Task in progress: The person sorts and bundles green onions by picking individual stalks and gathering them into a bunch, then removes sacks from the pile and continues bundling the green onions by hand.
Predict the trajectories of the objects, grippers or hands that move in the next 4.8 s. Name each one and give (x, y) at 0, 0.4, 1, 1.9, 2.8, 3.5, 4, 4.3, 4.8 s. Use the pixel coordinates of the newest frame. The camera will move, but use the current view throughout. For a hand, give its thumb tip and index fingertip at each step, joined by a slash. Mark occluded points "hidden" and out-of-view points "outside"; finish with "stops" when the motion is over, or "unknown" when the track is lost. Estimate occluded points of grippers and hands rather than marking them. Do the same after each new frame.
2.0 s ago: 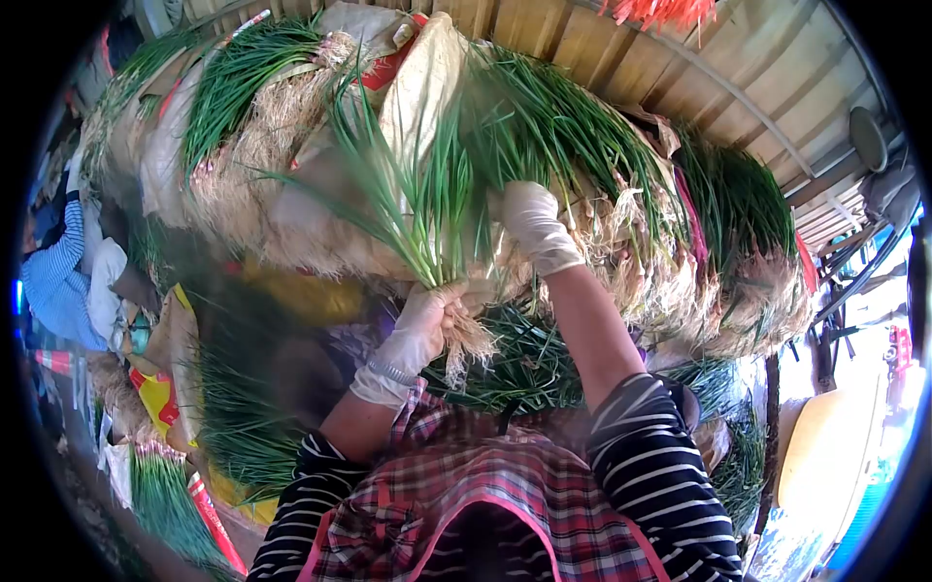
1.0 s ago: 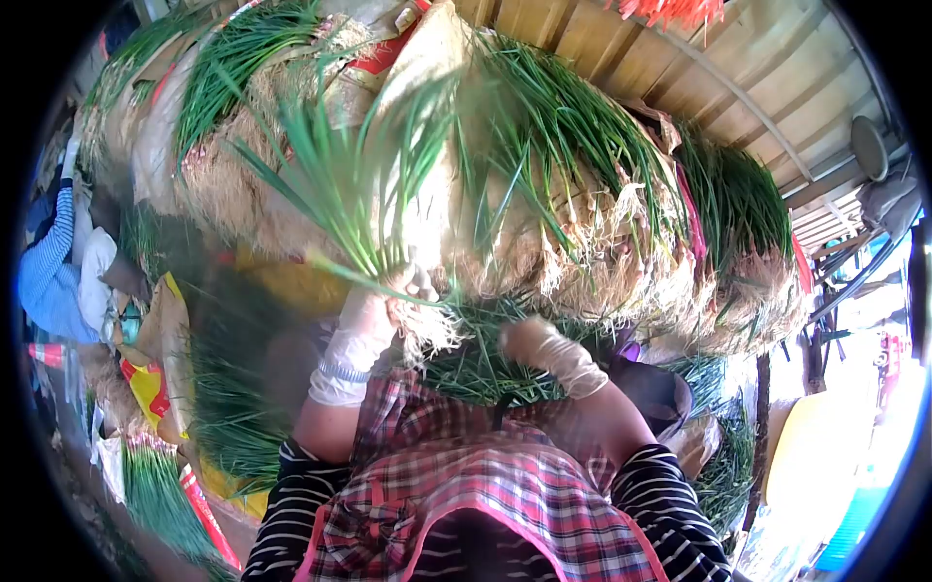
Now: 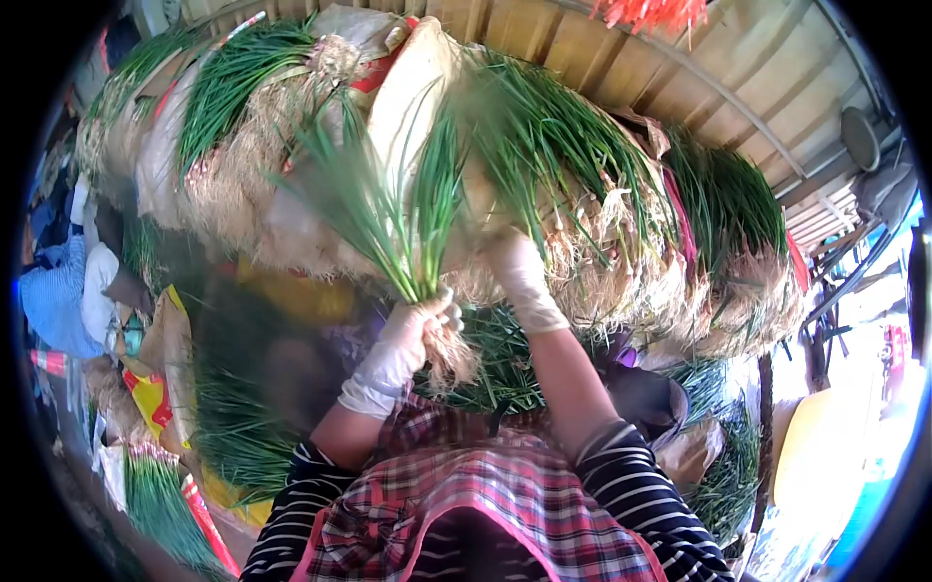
bunch of green onions: (411, 255) (420, 254) (404, 269) (402, 275) (411, 264) (414, 272) (421, 272) (417, 253) (430, 253)
left hand: (445, 291)/(445, 291) (458, 302)/(457, 298) (431, 313)/(448, 301) (443, 328)/(443, 316) (456, 314)/(455, 308) (456, 322)/(456, 317) (453, 326)/(453, 318) (447, 296)/(461, 270) (460, 289)/(478, 283)
right hand: (489, 236)/(491, 246) (479, 301)/(477, 289) (528, 276)/(538, 262) (503, 301)/(509, 292) (495, 278)/(496, 272) (466, 302)/(461, 290) (476, 323)/(473, 303) (563, 232)/(564, 228) (552, 249)/(552, 248)

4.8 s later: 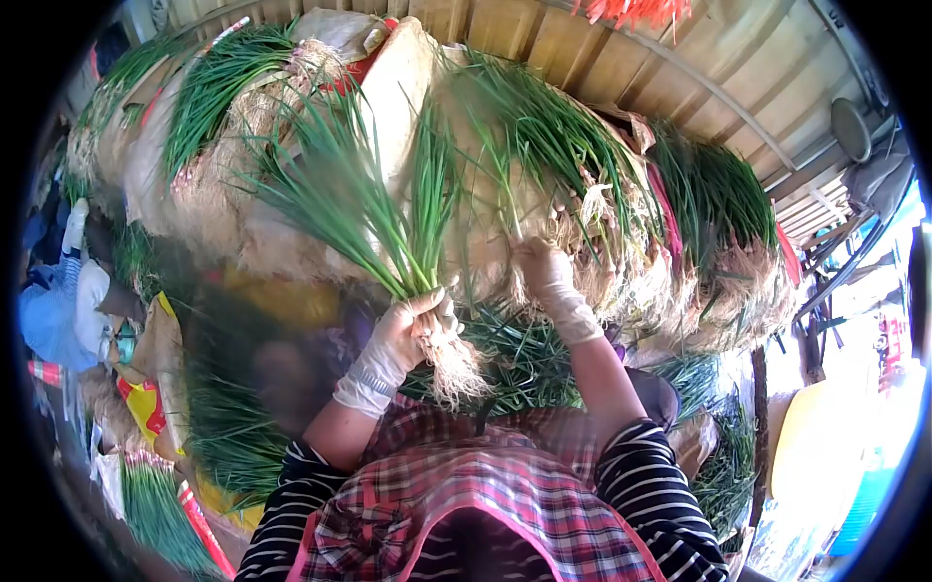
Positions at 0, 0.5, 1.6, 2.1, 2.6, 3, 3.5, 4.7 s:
bunch of green onions: (403, 255) (405, 256) (331, 259) (384, 249) (389, 267) (377, 255) (385, 270) (392, 278)
left hand: (434, 290)/(453, 283) (443, 298)/(453, 299) (374, 313)/(396, 298) (412, 294)/(430, 283) (431, 305)/(438, 314) (403, 286)/(416, 297) (425, 323)/(430, 315) (424, 328)/(433, 309)
right hand: (532, 247)/(531, 246) (482, 319)/(475, 299) (504, 262)/(501, 248) (545, 218)/(549, 214) (486, 301)/(487, 307) (470, 324)/(461, 306) (477, 300)/(470, 303) (457, 314)/(454, 308)

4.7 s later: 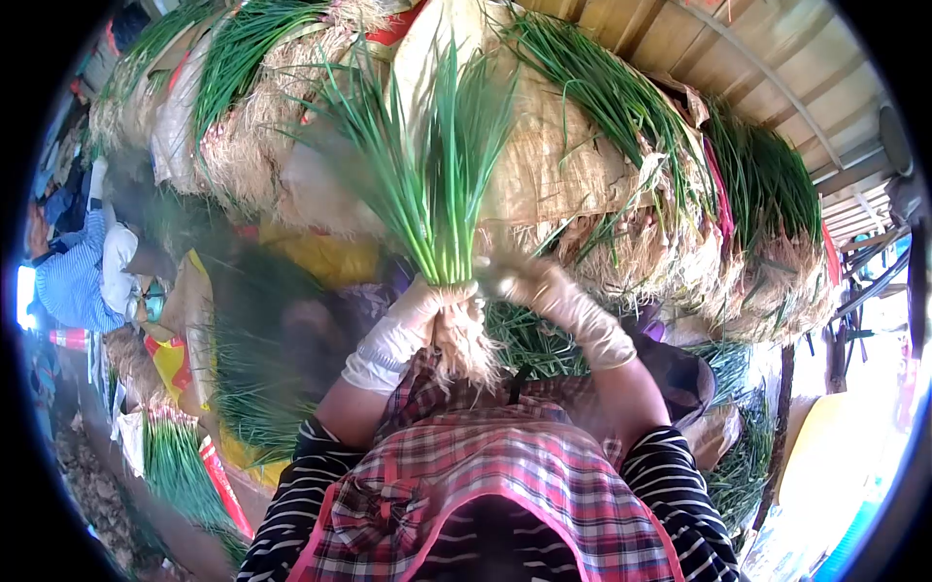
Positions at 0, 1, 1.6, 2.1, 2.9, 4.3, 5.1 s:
bunch of green onions: (438, 233) (435, 194) (467, 196) (446, 197) (437, 204) (477, 184) (447, 204)
left hand: (471, 288)/(480, 268) (491, 259)/(493, 248) (515, 244)/(521, 255) (498, 243)/(503, 249) (472, 246)/(472, 248) (503, 235)/(505, 233) (472, 253)/(481, 244)
right hand: (506, 274)/(502, 268) (679, 186)/(668, 176) (598, 175)/(606, 179) (531, 240)/(538, 204) (585, 181)/(589, 158) (523, 260)/(521, 250) (524, 283)/(529, 258)

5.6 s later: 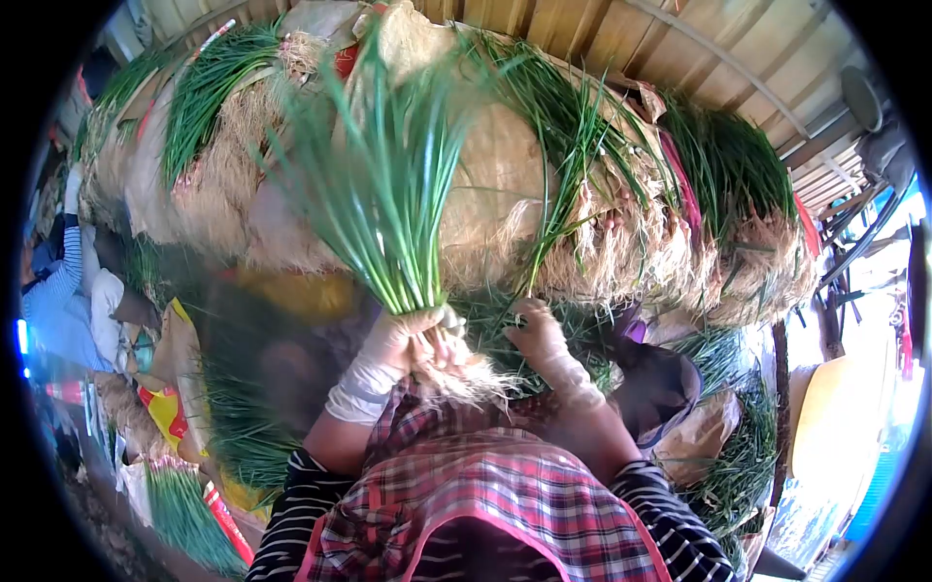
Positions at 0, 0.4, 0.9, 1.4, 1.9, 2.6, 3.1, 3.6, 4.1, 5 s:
bunch of green onions: (399, 255) (444, 258) (411, 254) (412, 246) (392, 260) (368, 258) (373, 225) (409, 228) (395, 238) (399, 208)
green onion stalk: (555, 226) (525, 206) hidden hidden hidden hidden hidden hidden hidden hidden
left hand: (444, 312)/(450, 299) (486, 315)/(491, 319) (442, 310)/(458, 312) (454, 303)/(461, 289) (423, 311)/(435, 319) (404, 315)/(418, 313) (429, 298)/(429, 275) (454, 275)/(468, 280) (433, 300)/(450, 289) (458, 250)/(477, 254)
right hand: (519, 303)/(520, 294) (492, 284)/(495, 278) (540, 195)/(546, 191) (491, 261)/(494, 236) (465, 243)/(472, 191) (528, 271)/(523, 264) (499, 242)/(499, 230) (495, 297)/(486, 275) (466, 282)/(457, 273) (531, 210)/(530, 203)

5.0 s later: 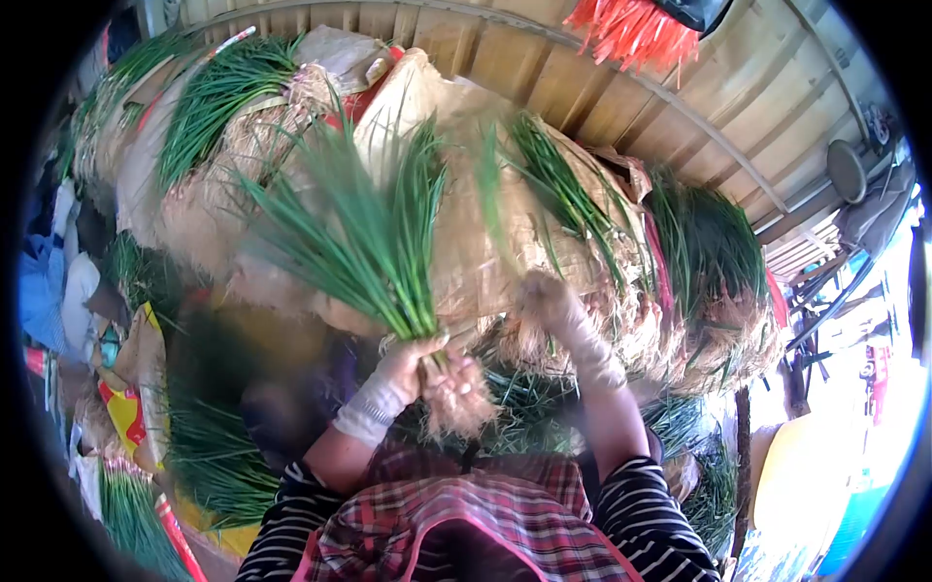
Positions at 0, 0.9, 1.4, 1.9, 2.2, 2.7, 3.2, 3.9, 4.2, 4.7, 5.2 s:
bunch of green onions: (392, 279) (402, 290) (404, 291) (399, 306) (388, 281) (375, 294) (382, 295) (373, 299) (373, 313) stops
green onion stalk: hidden hidden hidden hidden (535, 225) (499, 252) (442, 271) (459, 278) (476, 299) (470, 310) (473, 315)
left hand: (445, 330)/(461, 332) (434, 335)/(442, 351) (434, 331)/(439, 349) (423, 371)/(441, 370) (421, 340)/(446, 322) (408, 348)/(438, 314) (422, 343)/(440, 342) (407, 348)/(417, 343) (418, 364)/(427, 364) (408, 368)/(418, 359) (416, 364)/(427, 364)
right hand: (515, 292)/(514, 283) (471, 292)/(466, 284) (486, 303)/(481, 294) (529, 264)/(518, 248) (582, 243)/(579, 237) (564, 315)/(555, 298) (460, 357)/(460, 343) (432, 336)/(422, 312) (461, 300)/(458, 297) (593, 210)/(580, 195) (488, 263)/(487, 260)

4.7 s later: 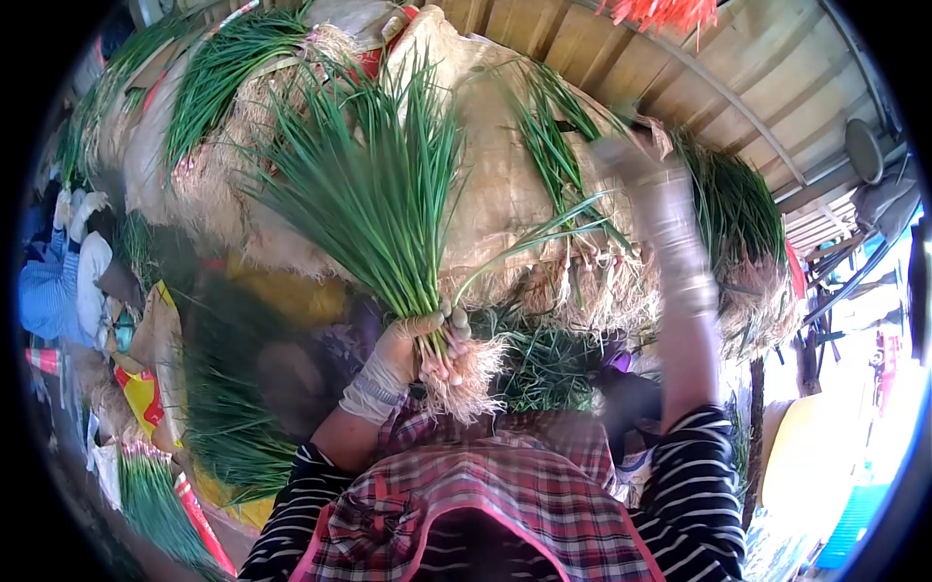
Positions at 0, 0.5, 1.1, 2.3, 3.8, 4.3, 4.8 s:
bunch of green onions: (398, 262) (398, 260) (412, 274) (410, 254) (433, 225) (421, 253) (442, 259)
left hand: (436, 318)/(446, 309) (444, 315)/(455, 315) (445, 337)/(478, 320) (438, 311)/(466, 280) (469, 290)/(481, 283) (462, 311)/(475, 304) (455, 332)/(489, 306)
right hand: (625, 155)/(611, 142) (515, 213)/(513, 210) (472, 243)/(474, 216) (575, 291)/(576, 290) (627, 211)/(624, 201) (505, 273)/(497, 256) (589, 209)/(589, 196)

